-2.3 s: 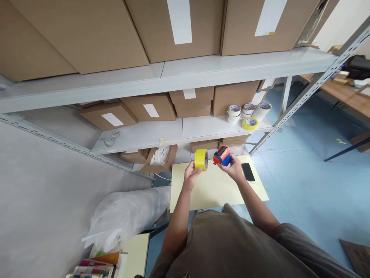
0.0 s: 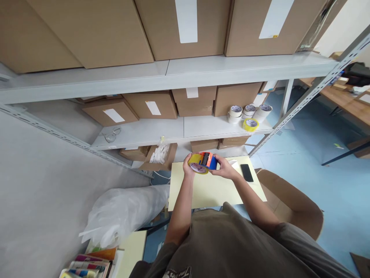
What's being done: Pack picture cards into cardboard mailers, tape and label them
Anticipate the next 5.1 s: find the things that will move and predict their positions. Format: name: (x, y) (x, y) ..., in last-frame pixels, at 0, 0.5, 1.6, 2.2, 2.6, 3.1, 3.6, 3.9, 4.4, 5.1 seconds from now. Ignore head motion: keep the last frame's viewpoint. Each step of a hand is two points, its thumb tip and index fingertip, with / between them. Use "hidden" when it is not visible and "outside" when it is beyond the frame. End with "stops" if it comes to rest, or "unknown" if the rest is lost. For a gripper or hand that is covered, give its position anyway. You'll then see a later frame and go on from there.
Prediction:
orange and blue tape dispenser: (209, 161) (208, 160) (214, 156) (213, 153) (216, 154) (210, 159) (209, 162) (209, 160) (207, 164) (210, 166)
left hand: (190, 153)/(198, 154) (190, 153)/(197, 154) (198, 165)/(198, 160) (200, 163)/(197, 162) (195, 162)/(195, 162) (193, 160)/(195, 161) (190, 163)/(193, 159) (192, 165)/(196, 159) stops
right hand: (209, 171)/(209, 161) (205, 169)/(211, 161) (209, 167)/(215, 159) (209, 165)/(213, 157) (216, 156)/(215, 154) (209, 165)/(208, 160) (206, 172)/(205, 160) (206, 174)/(205, 159) (207, 175)/(206, 161) (205, 177)/(206, 165)

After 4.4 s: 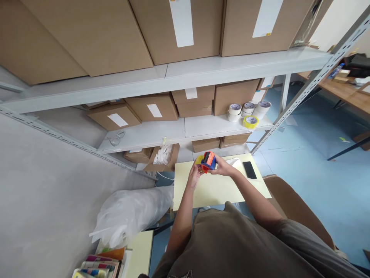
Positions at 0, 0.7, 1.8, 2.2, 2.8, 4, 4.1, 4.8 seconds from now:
left hand: (195, 164)/(199, 158) (194, 164)/(198, 157) (197, 156)/(196, 159) (194, 154)/(195, 156) (198, 156)/(198, 158) stops

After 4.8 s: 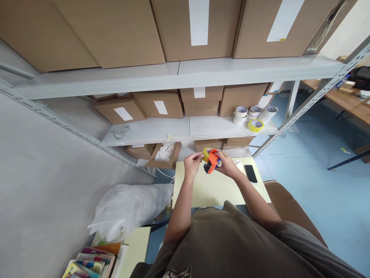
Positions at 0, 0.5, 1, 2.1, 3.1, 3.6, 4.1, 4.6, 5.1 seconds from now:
left hand: (203, 154)/(202, 153) (202, 154)/(202, 157) (203, 153)/(200, 150) (202, 155)/(201, 158) (203, 154)/(203, 157) (200, 153)/(200, 156) (198, 153)/(199, 156) (195, 153)/(196, 155) (198, 153)/(200, 156)
right hand: (213, 165)/(211, 157) (214, 166)/(211, 157) (213, 167)/(212, 157) (213, 169)/(212, 160) (214, 169)/(211, 159) (217, 170)/(214, 159) (217, 170)/(215, 158) (214, 174)/(216, 159) (214, 166)/(220, 163)

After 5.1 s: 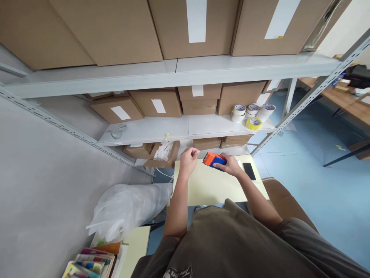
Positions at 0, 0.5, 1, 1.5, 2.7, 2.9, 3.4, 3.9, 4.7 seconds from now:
orange and blue tape dispenser: (214, 161) (219, 160) (223, 159) (224, 155) (229, 158) (229, 160) (225, 159) (220, 155) (221, 156)
left hand: (197, 152)/(198, 154) (200, 149)/(199, 148) (205, 148)/(204, 149) (205, 145)/(198, 138) (208, 144)/(211, 148) (212, 148)/(211, 149) (203, 145)/(204, 147) (203, 145)/(206, 147) (201, 143)/(205, 145)
right hand: (213, 164)/(218, 161) (218, 163)/(221, 160) (225, 164)/(223, 157) (224, 160)/(224, 153) (233, 163)/(226, 154) (234, 165)/(226, 156) (228, 163)/(225, 157) (221, 156)/(224, 156) (220, 157)/(224, 158)

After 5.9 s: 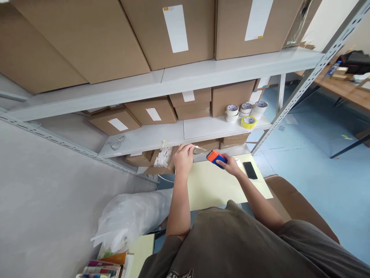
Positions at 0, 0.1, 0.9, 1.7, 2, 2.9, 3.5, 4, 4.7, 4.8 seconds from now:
orange and blue tape dispenser: (216, 158) (217, 158) (220, 139) (219, 130) (217, 126) stops
left hand: (192, 147)/(195, 147) (194, 148)/(197, 147) (206, 151)/(205, 144) (228, 162)/(229, 155) (215, 158)/(216, 154) (217, 154)/(218, 148) (233, 167)/(235, 167) (231, 160)/(232, 157) (234, 162)/(236, 159) (233, 162)/(235, 159)
right hand: (217, 160)/(220, 159) (217, 159)/(220, 157) (218, 141)/(224, 138) (217, 131)/(221, 128) (215, 130)/(216, 125) (240, 145)/(238, 139) (255, 167)/(257, 162) (249, 170)/(253, 167) (250, 170)/(256, 166) (252, 171)/(257, 167)

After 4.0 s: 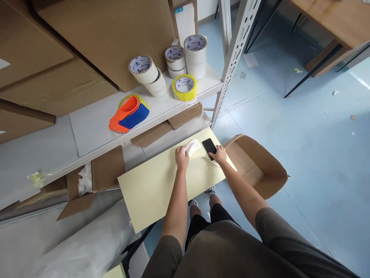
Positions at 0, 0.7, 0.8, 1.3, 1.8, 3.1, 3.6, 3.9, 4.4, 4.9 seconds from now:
left hand: (185, 152)/(186, 146) (189, 154)/(191, 149) (189, 154)/(191, 149) (189, 155)/(190, 150) (189, 156)/(190, 151) (188, 155)/(189, 149) (172, 162)/(171, 153) (136, 199)/(130, 189) outside outside
right hand: (211, 153)/(215, 147) (212, 152)/(218, 144) (214, 152)/(219, 144) (210, 142)/(215, 136) (213, 150)/(217, 141) (213, 143)/(215, 134) (202, 141)/(202, 129) (168, 160)/(162, 146) (91, 261)/(76, 248) outside

